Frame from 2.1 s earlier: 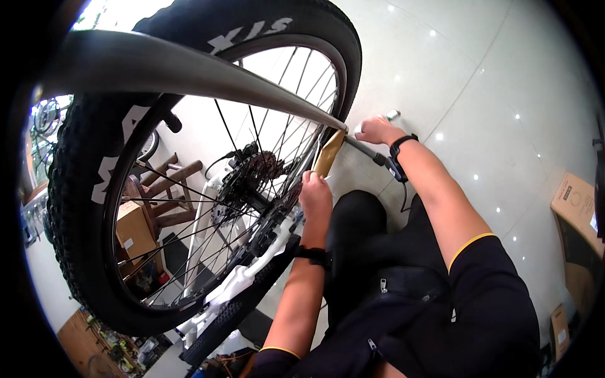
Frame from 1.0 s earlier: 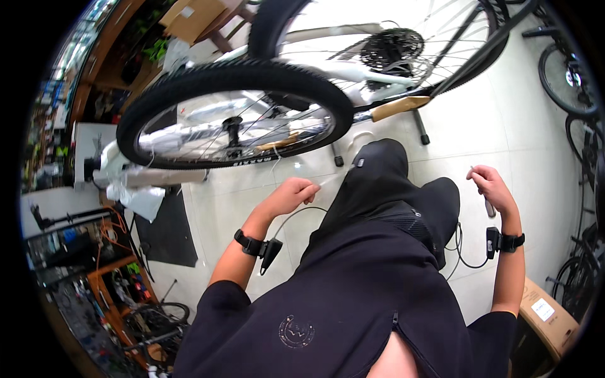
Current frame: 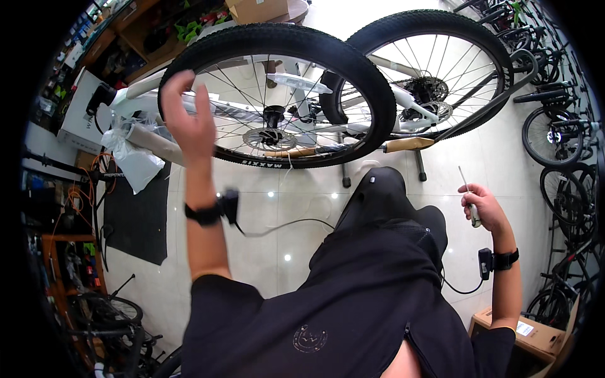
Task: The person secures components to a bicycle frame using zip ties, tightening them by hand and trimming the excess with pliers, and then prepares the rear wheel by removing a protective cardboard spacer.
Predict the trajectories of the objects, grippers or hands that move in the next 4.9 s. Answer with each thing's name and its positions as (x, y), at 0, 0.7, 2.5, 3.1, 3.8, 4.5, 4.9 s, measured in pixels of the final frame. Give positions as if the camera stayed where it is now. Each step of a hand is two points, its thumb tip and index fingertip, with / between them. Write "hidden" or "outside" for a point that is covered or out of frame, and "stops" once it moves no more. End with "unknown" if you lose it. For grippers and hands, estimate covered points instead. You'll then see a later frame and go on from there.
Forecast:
small screwdriver with pale handle: (472, 205) (465, 244) (368, 217) (342, 199) (296, 192) (294, 185) (295, 184)
white zip tie: (290, 161) (290, 161) (286, 169) (287, 209) (290, 174) stops
left hand: (203, 84)/(194, 75) (211, 50)/(190, 34) (292, 170)/(288, 165) (295, 183)/(294, 183) (288, 170)/(289, 171) stops
right hand: (466, 195)/(461, 192) (464, 237)/(459, 234) (365, 210)/(363, 213) (342, 203)/(340, 206) (292, 197)/(292, 200) (291, 191)/(295, 187) (296, 189)/(294, 188)

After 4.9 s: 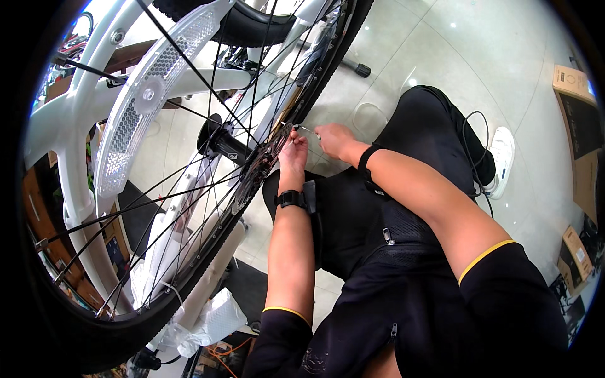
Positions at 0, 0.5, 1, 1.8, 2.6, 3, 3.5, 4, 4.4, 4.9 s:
small screwdriver with pale handle: (318, 135) (314, 130) (312, 127) (317, 135) (323, 136) (332, 135) (328, 136) (321, 134) (324, 130) (331, 124)
white zip tie: (294, 129) (292, 129) (294, 132) (313, 150) (310, 131) (310, 132) (308, 130) (301, 132) (303, 126) (309, 136)
left hand: (289, 128)/(292, 128) (288, 128)/(292, 127) (294, 129)/(298, 129) (296, 125)/(297, 126) (301, 126)/(306, 133) (310, 128)/(312, 131) (303, 125)/(302, 132) (296, 135)/(300, 138) (308, 122)/(308, 127) (306, 132)/(302, 124)
right hand: (325, 138)/(321, 138) (324, 135)/(323, 136) (321, 133)/(320, 131) (317, 139)/(319, 138) (325, 141)/(324, 139) (336, 140)/(334, 138) (329, 140)/(328, 137) (322, 138)/(321, 136) (326, 135)/(326, 133) (335, 131)/(337, 132)

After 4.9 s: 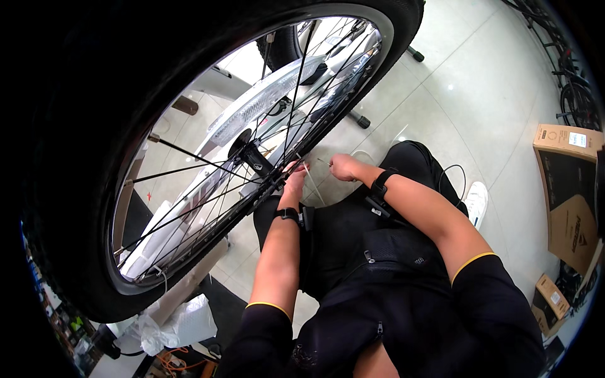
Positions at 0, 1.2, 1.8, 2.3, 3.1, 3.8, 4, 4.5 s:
small screwdriver with pale handle: (330, 164) (323, 171) (325, 172) (323, 174) (323, 178) (330, 185) (326, 191) (322, 177)
left hand: (305, 168)/(303, 160) (303, 155)/(307, 159) (301, 157)/(306, 159) (300, 159)/(300, 162) (301, 161)/(303, 163) (309, 168)/(310, 169) (308, 168)/(307, 169) (304, 167)/(302, 161)
right hand: (332, 171)/(333, 173) (322, 175)/(323, 174) (323, 175)/(321, 174) (323, 178)/(321, 178) (321, 183)/(319, 181) (329, 190)/(327, 188) (320, 193)/(321, 194) (315, 173)/(318, 179)

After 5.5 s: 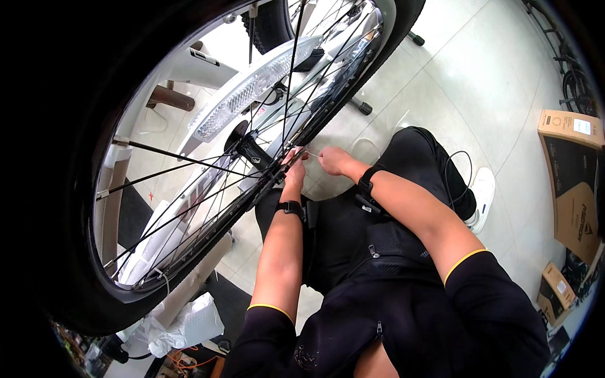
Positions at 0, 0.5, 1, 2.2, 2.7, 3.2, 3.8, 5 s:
small screwdriver with pale handle: (320, 157) (319, 156) (320, 162) (318, 170) (313, 171) (307, 163) (311, 163) (312, 161)
white zip tie: (302, 151) (307, 152) (304, 148) (311, 167) (302, 156) (300, 156) (299, 159) (299, 161)
left hand: (299, 149)/(305, 152) (303, 148)/(307, 151) (300, 149)/(308, 155) (305, 158)/(307, 157) (302, 160)/(309, 161) (300, 151)/(298, 149) (300, 155)/(299, 151) (293, 160)/(297, 159)
right hand: (321, 159)/(323, 162) (320, 159)/(323, 162) (314, 164)/(316, 167) (311, 164)/(310, 172) (305, 153)/(302, 172) (302, 153)/(308, 164) (306, 155)/(315, 166) (307, 154)/(305, 158)

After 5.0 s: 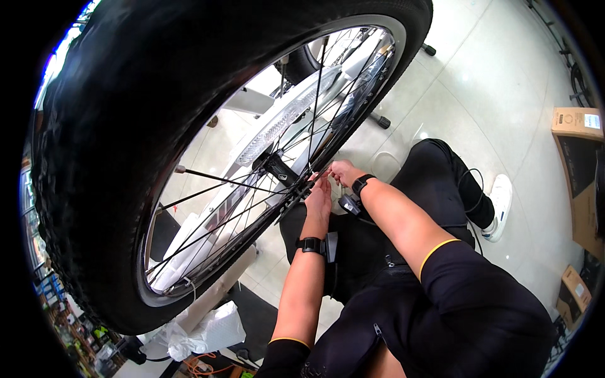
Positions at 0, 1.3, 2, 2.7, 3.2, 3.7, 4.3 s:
small screwdriver with pale handle: (335, 174) (339, 178) (342, 179) (374, 156) (345, 168) (349, 166) (358, 158)
white zip tie: (321, 175) (329, 174) (333, 171) (326, 166) stops
left hand: (316, 174)/(320, 172) (337, 175)/(323, 172) (338, 177)/(327, 176) (327, 173)/(325, 174) (330, 168)/(335, 172) (329, 169)/(335, 172) (328, 174)/(334, 176)
right hand: (329, 167)/(328, 171) (340, 180)/(340, 181) (341, 182)/(344, 180) (382, 168)/(381, 169) (349, 170)/(351, 170) (341, 169)/(344, 169) (342, 165)/(343, 166)

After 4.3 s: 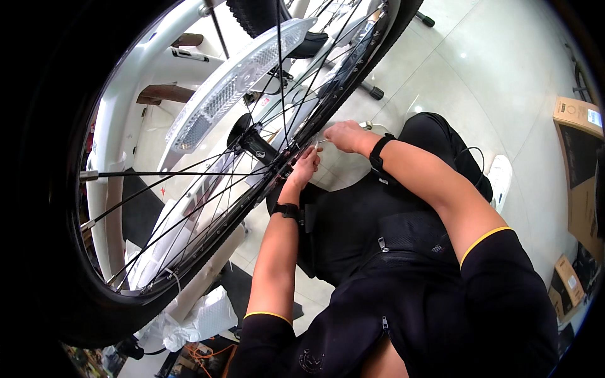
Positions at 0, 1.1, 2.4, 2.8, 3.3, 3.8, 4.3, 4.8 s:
small screwdriver with pale handle: (348, 131) (348, 134) (337, 141) (337, 148) (366, 136) (516, 129) (416, 91) (392, 93)
white zip tie: (317, 145) (316, 147) (303, 157) (299, 168) hidden hidden hidden hidden
left hand: (316, 149)/(323, 151) (314, 150)/(321, 150) (297, 175)/(298, 180) (307, 187)/(307, 181) (239, 299)/(238, 290) (122, 332)/(93, 304) (120, 321)/(93, 304) (124, 332)/(101, 316)
right hand: (332, 139)/(332, 140) (330, 143)/(331, 145) (321, 151)/(318, 144) (329, 152)/(329, 151) (364, 150)/(365, 150) (497, 148)/(496, 157) (396, 80)/(397, 86) (378, 71)/(380, 77)

